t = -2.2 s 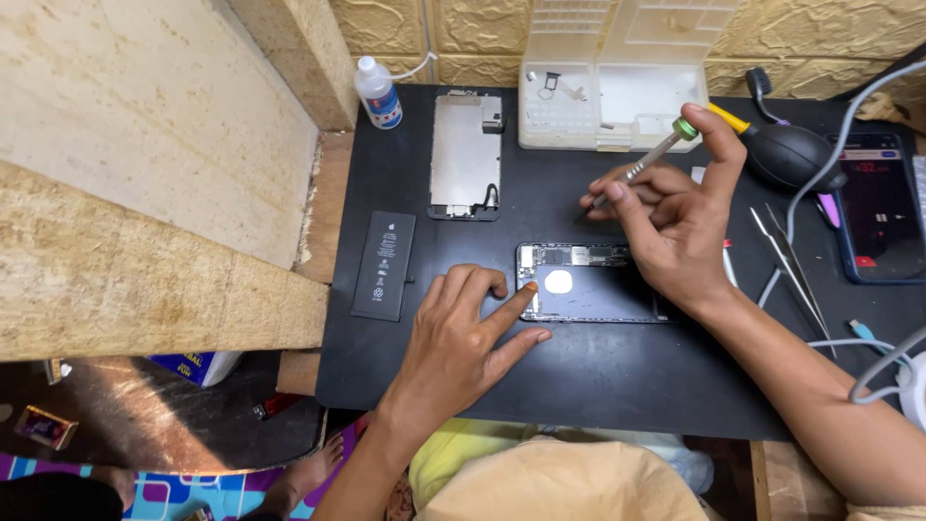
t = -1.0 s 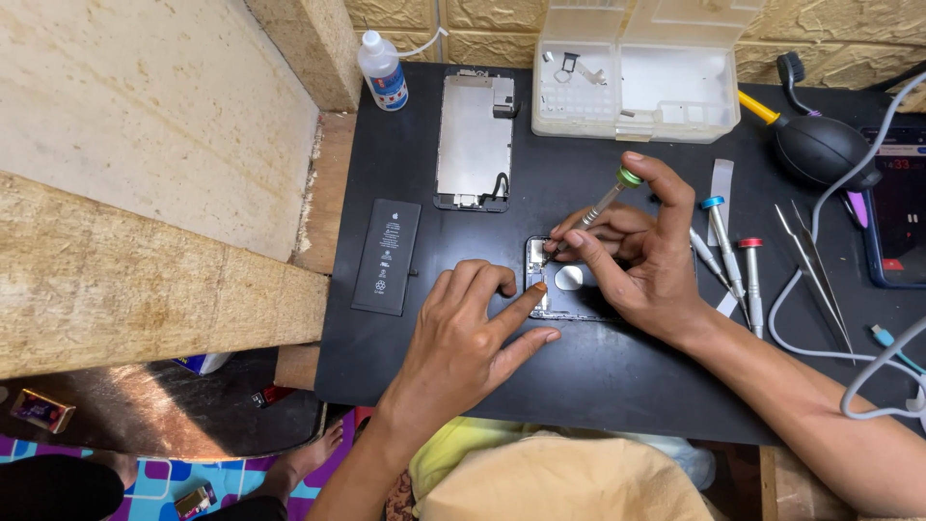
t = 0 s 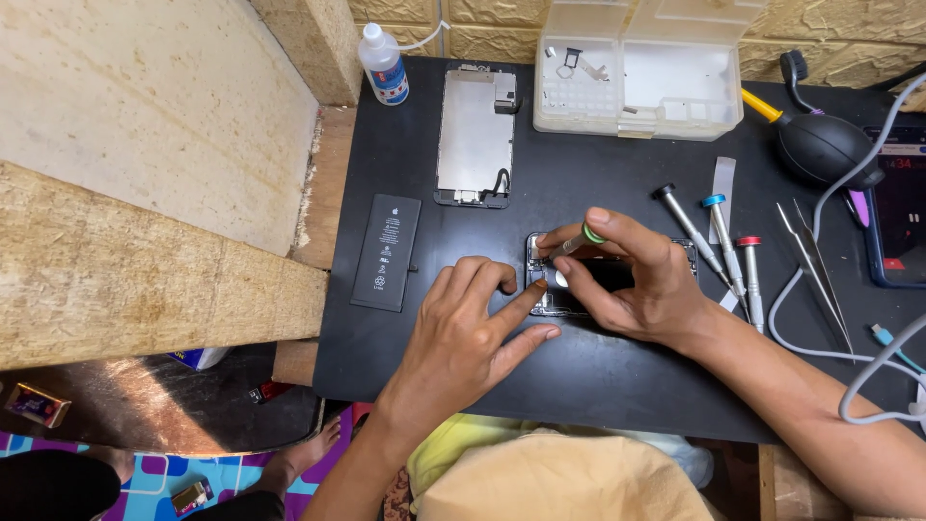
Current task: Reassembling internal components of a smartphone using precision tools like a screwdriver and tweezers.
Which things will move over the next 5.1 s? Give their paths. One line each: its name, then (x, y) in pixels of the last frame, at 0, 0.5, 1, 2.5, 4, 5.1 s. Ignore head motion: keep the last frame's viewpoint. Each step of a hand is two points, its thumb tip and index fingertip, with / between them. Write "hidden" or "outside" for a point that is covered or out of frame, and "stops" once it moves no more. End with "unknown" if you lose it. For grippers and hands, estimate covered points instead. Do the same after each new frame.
green-capped precision screwdriver: (573, 245) (569, 241) (567, 243) (572, 240) (751, 123) (787, 258)
right hand: (565, 264)/(593, 218) (560, 260)/(590, 212) (564, 260)/(588, 215) (562, 257)/(590, 211) (712, 129)/(849, 33) (789, 267)/(782, 240)

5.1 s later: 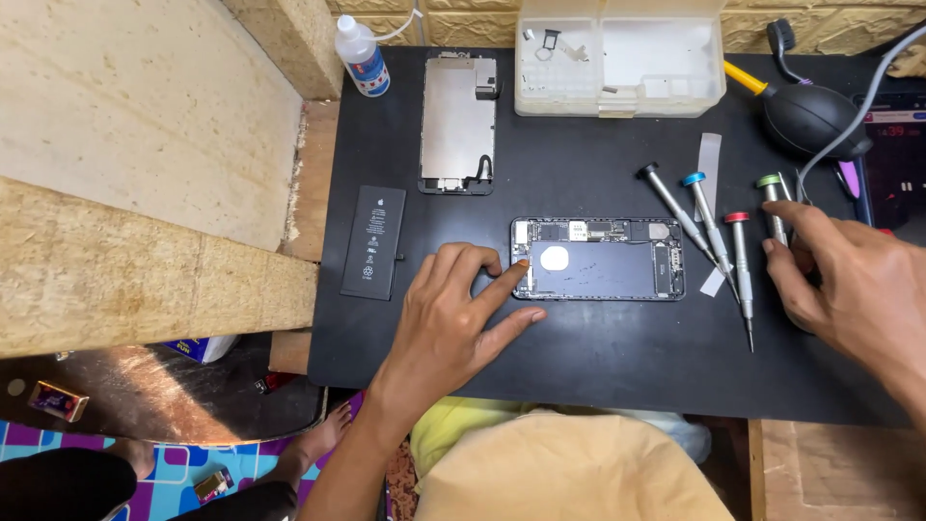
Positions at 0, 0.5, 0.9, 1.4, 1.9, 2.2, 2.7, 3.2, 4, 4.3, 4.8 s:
green-capped precision screwdriver: (778, 232) (783, 223) (668, 186) (562, 207) (550, 228) (548, 229) (541, 221) (541, 226) (545, 220) (553, 219) (548, 226)
right hand: (781, 240)/(773, 213) (782, 242)/(796, 187) (668, 213)/(640, 200) (556, 233)/(595, 177) (551, 245)/(580, 198) (548, 243)/(573, 204) (545, 243)/(560, 189) (540, 243)/(556, 197) (537, 248)/(566, 182) (539, 243)/(576, 179) (531, 249)/(571, 193)

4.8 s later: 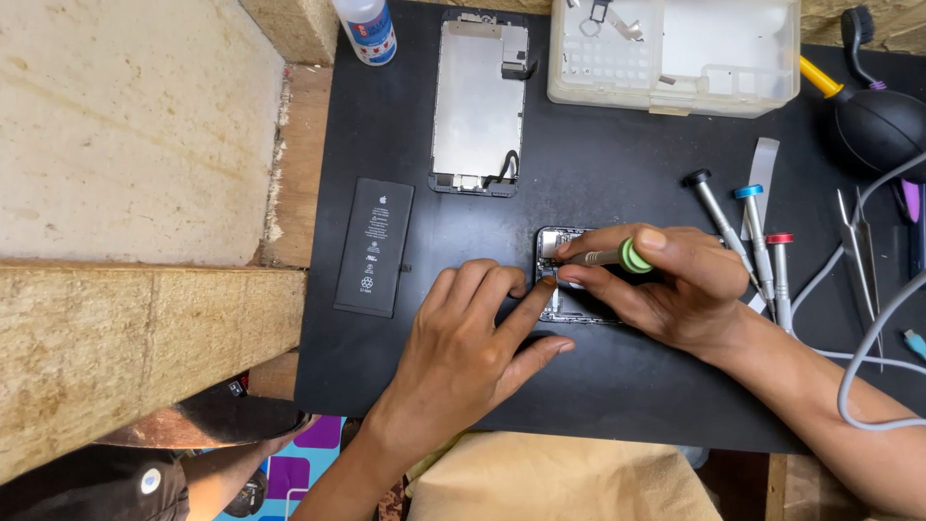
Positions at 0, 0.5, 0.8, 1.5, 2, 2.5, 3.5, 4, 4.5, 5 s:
green-capped precision screwdriver: (595, 258) (589, 255) (589, 259) (593, 255) (601, 257) (736, 176) (621, 243) (608, 263) (593, 268) (599, 261)
right hand: (566, 277)/(635, 228) (578, 271)/(630, 234) (580, 271)/(630, 237) (578, 272)/(635, 235) (577, 278)/(649, 235) (707, 171)/(869, 122) (597, 263)/(683, 220) (584, 276)/(663, 237) (587, 274)/(639, 260) (587, 274)/(645, 243)

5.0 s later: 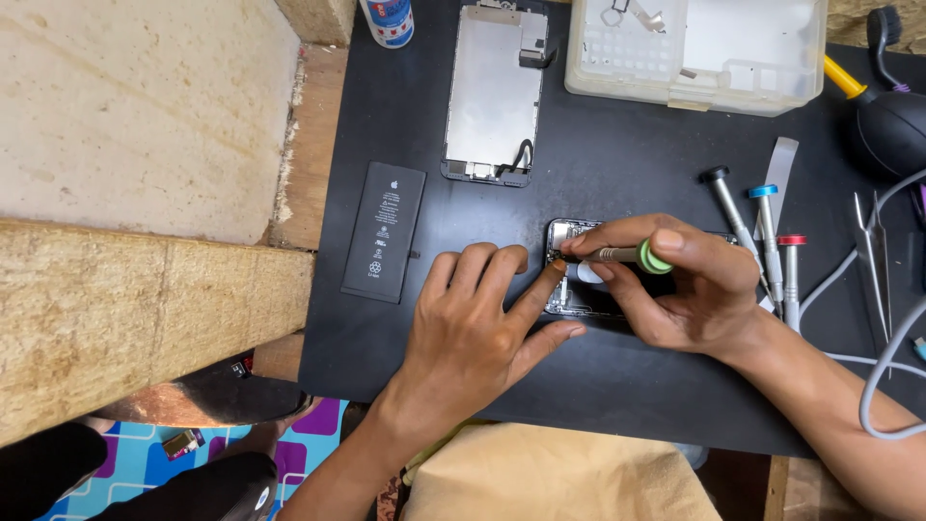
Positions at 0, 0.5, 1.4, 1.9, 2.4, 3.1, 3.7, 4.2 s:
green-capped precision screwdriver: (612, 253) (600, 255) (604, 248) (612, 248) (609, 252) (654, 229) (621, 243) (614, 245)
right hand: (598, 267)/(662, 234) (602, 263)/(638, 238) (575, 268)/(652, 224) (589, 265)/(667, 218) (585, 272)/(659, 231) (619, 249)/(727, 204) (597, 262)/(683, 226) (590, 258)/(679, 227)

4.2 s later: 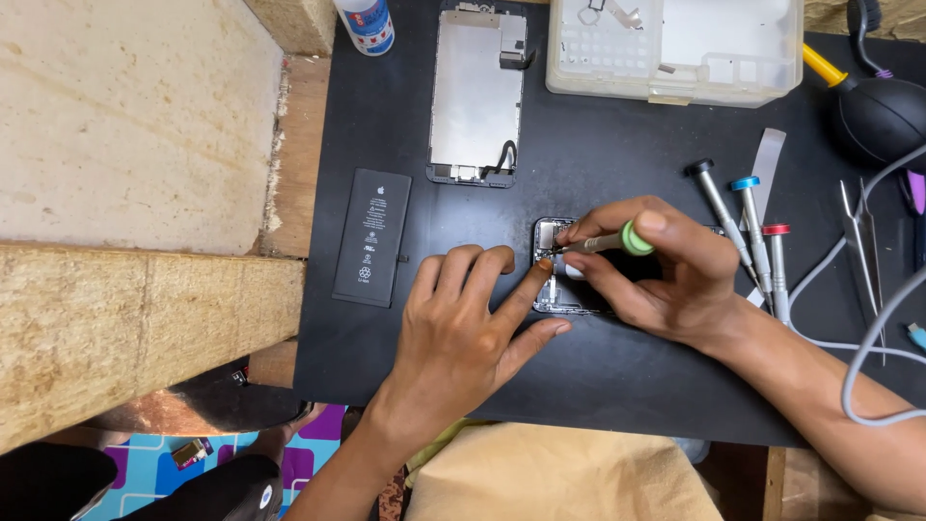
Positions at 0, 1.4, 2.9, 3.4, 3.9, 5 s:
green-capped precision screwdriver: (595, 243) (607, 230) (608, 218) (617, 210) (645, 155) outside
right hand: (574, 256)/(652, 223) (582, 253)/(661, 198) (586, 242)/(661, 172) (593, 240)/(678, 164) (620, 178)/(705, 112) (645, 0)/outside

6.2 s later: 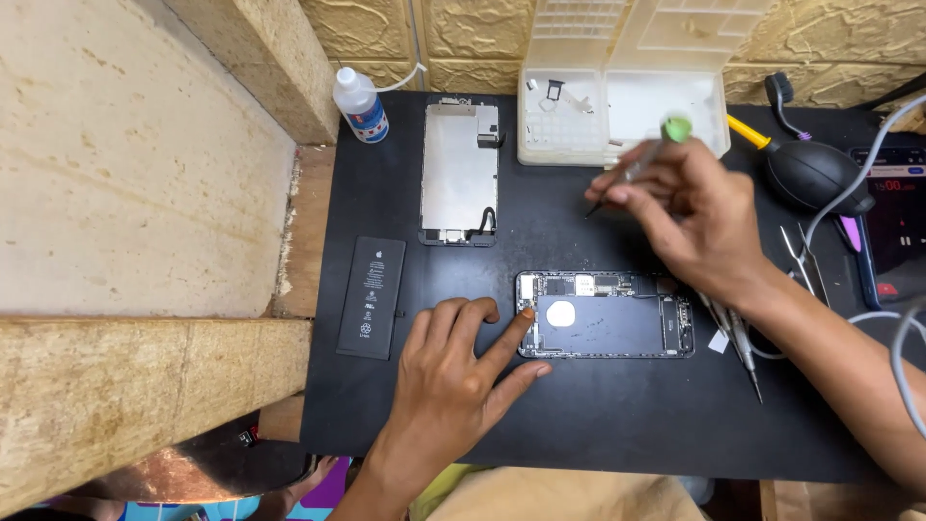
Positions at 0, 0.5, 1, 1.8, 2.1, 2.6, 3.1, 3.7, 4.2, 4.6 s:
green-capped precision screwdriver: (634, 169) (647, 215) (624, 98) (624, 99) (617, 206) (603, 255) (613, 219) (609, 212) stops
right hand: (612, 195)/(622, 164) (617, 224)/(623, 225) (596, 105)/(626, 92) (599, 108)/(626, 92) (590, 225)/(607, 209) (579, 263)/(566, 250) (585, 232)/(610, 216) (583, 227)/(604, 211) stops

